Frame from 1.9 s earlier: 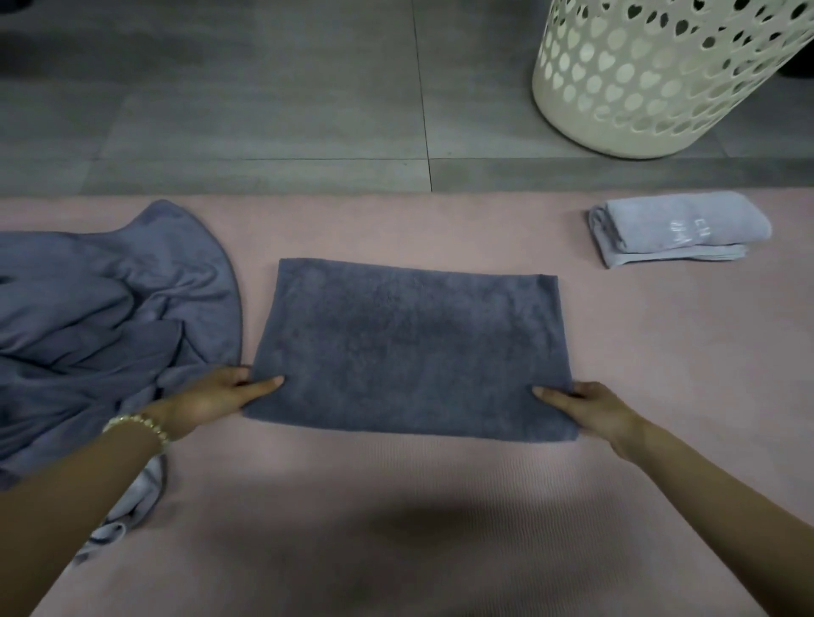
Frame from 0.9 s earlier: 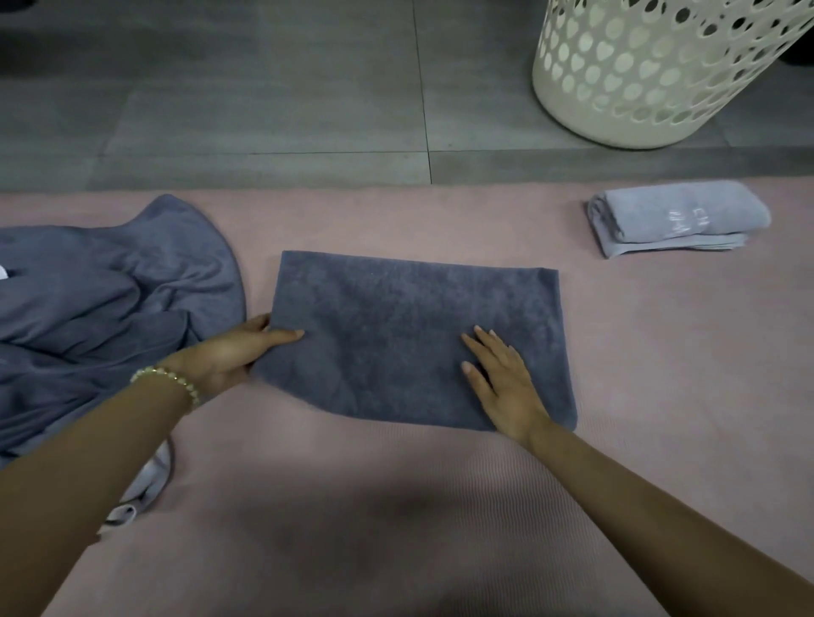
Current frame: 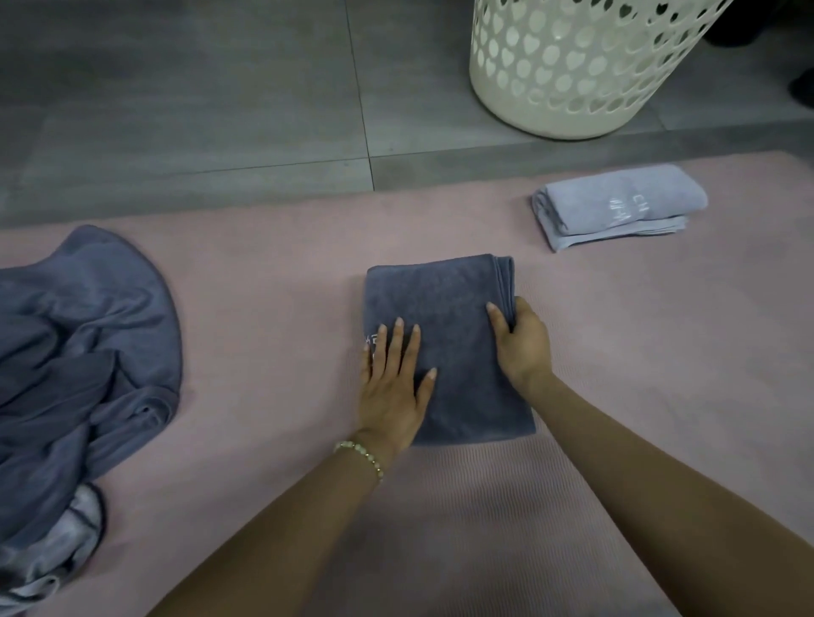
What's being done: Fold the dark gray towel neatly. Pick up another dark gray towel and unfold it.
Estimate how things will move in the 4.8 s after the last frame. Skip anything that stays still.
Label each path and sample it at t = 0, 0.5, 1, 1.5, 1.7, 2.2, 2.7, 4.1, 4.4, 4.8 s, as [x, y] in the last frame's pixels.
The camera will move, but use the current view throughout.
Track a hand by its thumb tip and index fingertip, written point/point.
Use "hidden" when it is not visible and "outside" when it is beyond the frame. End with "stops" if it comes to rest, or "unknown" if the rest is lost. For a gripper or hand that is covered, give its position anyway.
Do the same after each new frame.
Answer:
small dark gray towel: [445, 350] [446, 358] [431, 377] [397, 378] [400, 380] [395, 401] [393, 412] [454, 309] [538, 299] [691, 248]
left hand: [434, 366]/[411, 324] [414, 291]/[387, 300] [333, 285]/[381, 337] [360, 434]/[361, 381] [367, 474]/[382, 394] [372, 416]/[343, 429] [332, 366]/[320, 366] [462, 302]/[437, 295] [519, 265]/[515, 258] [508, 306]/[493, 274]
right hand: [493, 304]/[493, 317] [471, 385]/[495, 382] [492, 364]/[472, 349] [419, 429]/[412, 381] [416, 474]/[408, 401] [425, 430]/[445, 437] [431, 380]/[441, 383] [476, 289]/[463, 311] [561, 290]/[525, 292] [694, 242]/[668, 241]

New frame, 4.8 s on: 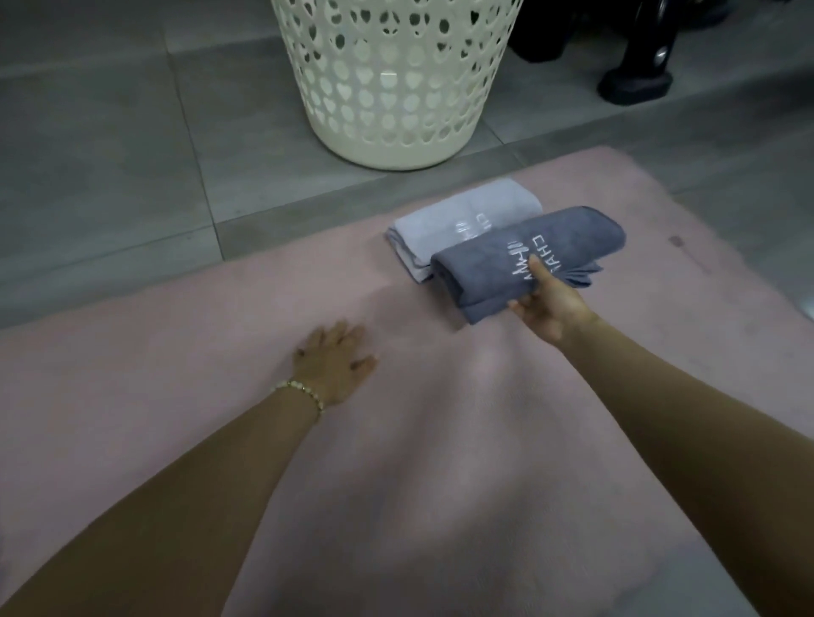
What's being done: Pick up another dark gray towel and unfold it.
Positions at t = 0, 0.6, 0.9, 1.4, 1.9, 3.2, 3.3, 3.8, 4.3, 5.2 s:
small dark gray towel: [527, 260] [499, 275] [497, 276] [530, 266] stops
long dark gray towel with logo and white tag: outside outside outside outside outside hidden hidden hidden outside [453, 443]
left hand: [379, 354]/[361, 321] [386, 369]/[362, 320] [378, 364]/[358, 320] [75, 460]/[67, 423] outside unknown
right hand: [526, 254]/[510, 255] [497, 276]/[506, 276] [497, 281]/[504, 293] [261, 422]/[287, 357] outside unknown

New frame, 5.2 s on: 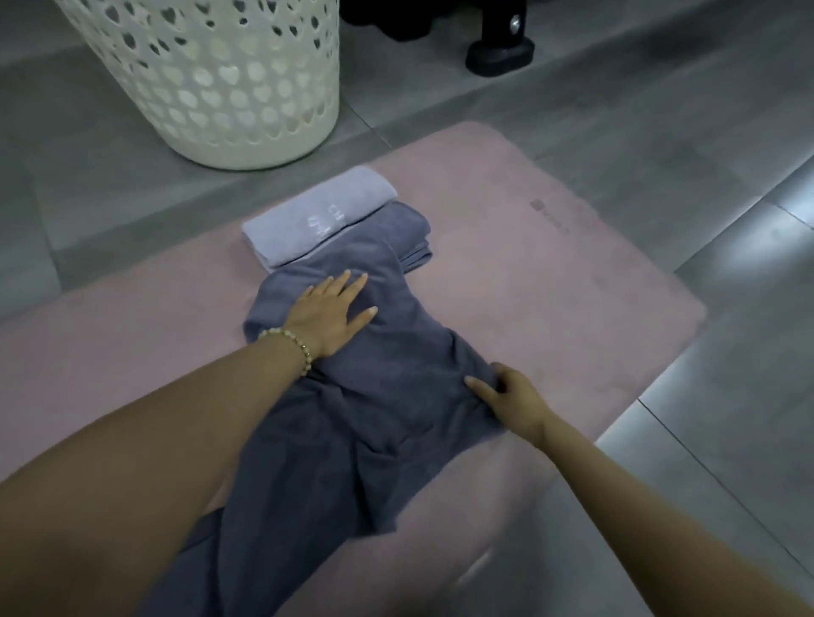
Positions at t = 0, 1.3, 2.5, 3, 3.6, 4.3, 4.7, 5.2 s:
long dark gray towel with logo and white tag: [324, 439] [345, 436] [321, 434] [316, 457] [326, 439] [331, 431] [321, 448] [283, 436]
left hand: [371, 308]/[361, 270] outside outside outside outside outside/[50, 596] outside outside
right hand: [462, 382]/[484, 394] outside/[126, 599] outside outside/[3, 596] [62, 607]/[106, 612] [84, 597]/[123, 576] [42, 605]/[92, 616] outside

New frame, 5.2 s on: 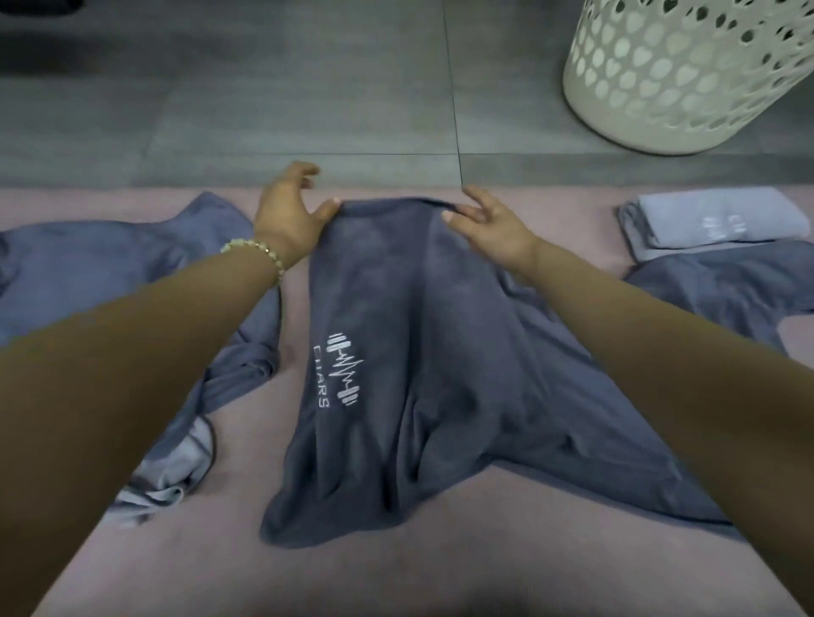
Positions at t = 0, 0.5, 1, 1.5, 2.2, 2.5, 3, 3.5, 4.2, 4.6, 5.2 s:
long dark gray towel with logo and white tag: [521, 382] [543, 383] [483, 366] [490, 386] [464, 387] [478, 393] [581, 399] [614, 405] [660, 433] [653, 416] [641, 416]
left hand: [337, 198]/[321, 183] [330, 387]/[317, 416] [187, 340]/[198, 333] [175, 404]/[166, 438] [140, 418]/[152, 427] [224, 373]/[232, 360] [431, 384]/[420, 349] [465, 371]/[457, 354] outside/[768, 298] [792, 350]/[760, 285] [765, 322]/[757, 267]
right hand: [443, 218]/[454, 195] [362, 400]/[392, 412] [331, 393]/[329, 381] [377, 469]/[387, 464] [361, 485]/[371, 484] [345, 371]/[339, 388] [477, 399]/[479, 401] [540, 398]/[538, 411] outside outside outside

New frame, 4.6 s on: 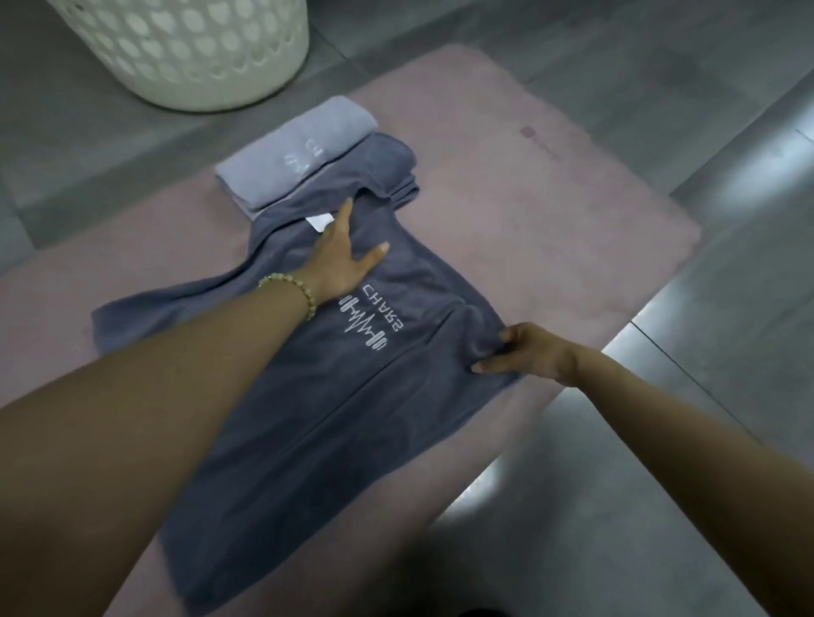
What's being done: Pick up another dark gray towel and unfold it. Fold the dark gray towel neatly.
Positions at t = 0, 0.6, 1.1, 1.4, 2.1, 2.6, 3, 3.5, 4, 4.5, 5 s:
long dark gray towel with logo and white tag: [312, 382] [308, 386] [292, 379] [288, 387] [266, 440] [258, 441] [259, 439] [257, 441] [260, 435] outside hidden
left hand: [386, 246]/[343, 199] [360, 232]/[327, 186] [323, 223]/[300, 221] [309, 227]/[288, 244] [272, 302]/[296, 308] [267, 269]/[275, 270] [289, 280]/[299, 278] [274, 246]/[290, 261] [284, 265]/[286, 262] unknown
right hand: [471, 370]/[492, 367] [496, 355]/[513, 347] [449, 253]/[456, 268] [387, 247]/[403, 231] [284, 288]/[283, 275] [282, 271]/[275, 268] [300, 260]/[306, 265] [281, 270]/[285, 267] [304, 252]/[312, 258] [4, 290]/[101, 185] unknown

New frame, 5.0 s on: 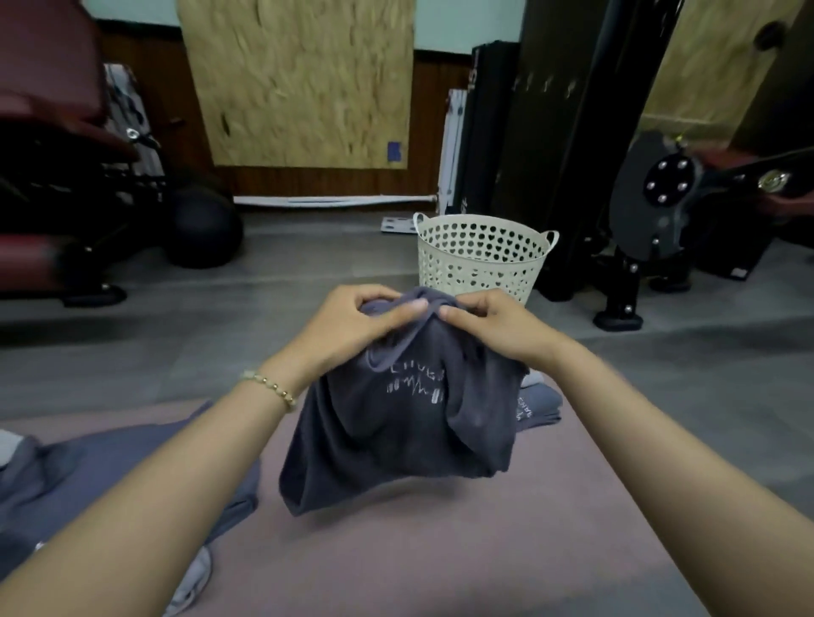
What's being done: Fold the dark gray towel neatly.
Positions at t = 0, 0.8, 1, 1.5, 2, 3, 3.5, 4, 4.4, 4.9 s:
long dark gray towel with logo and white tag: [401, 407] [361, 430] [349, 426] [332, 441] [383, 452] [387, 451] [390, 468] [390, 468] [384, 431] [384, 425]
left hand: [426, 301]/[418, 310] [305, 328]/[307, 341] [292, 330]/[295, 343] [275, 329]/[280, 345] [244, 334]/[243, 354] [302, 357]/[305, 362] [326, 481]/[318, 492] [338, 520]/[311, 520] [307, 449]/[311, 455] [323, 434]/[299, 454]
right hand: [438, 310]/[432, 330] [406, 382]/[408, 382] [403, 388]/[405, 363] [415, 384]/[425, 389] [519, 337]/[523, 334] [454, 357]/[451, 355] [455, 476]/[475, 481] [465, 511]/[474, 516] [471, 435]/[465, 438] [435, 417]/[443, 425]

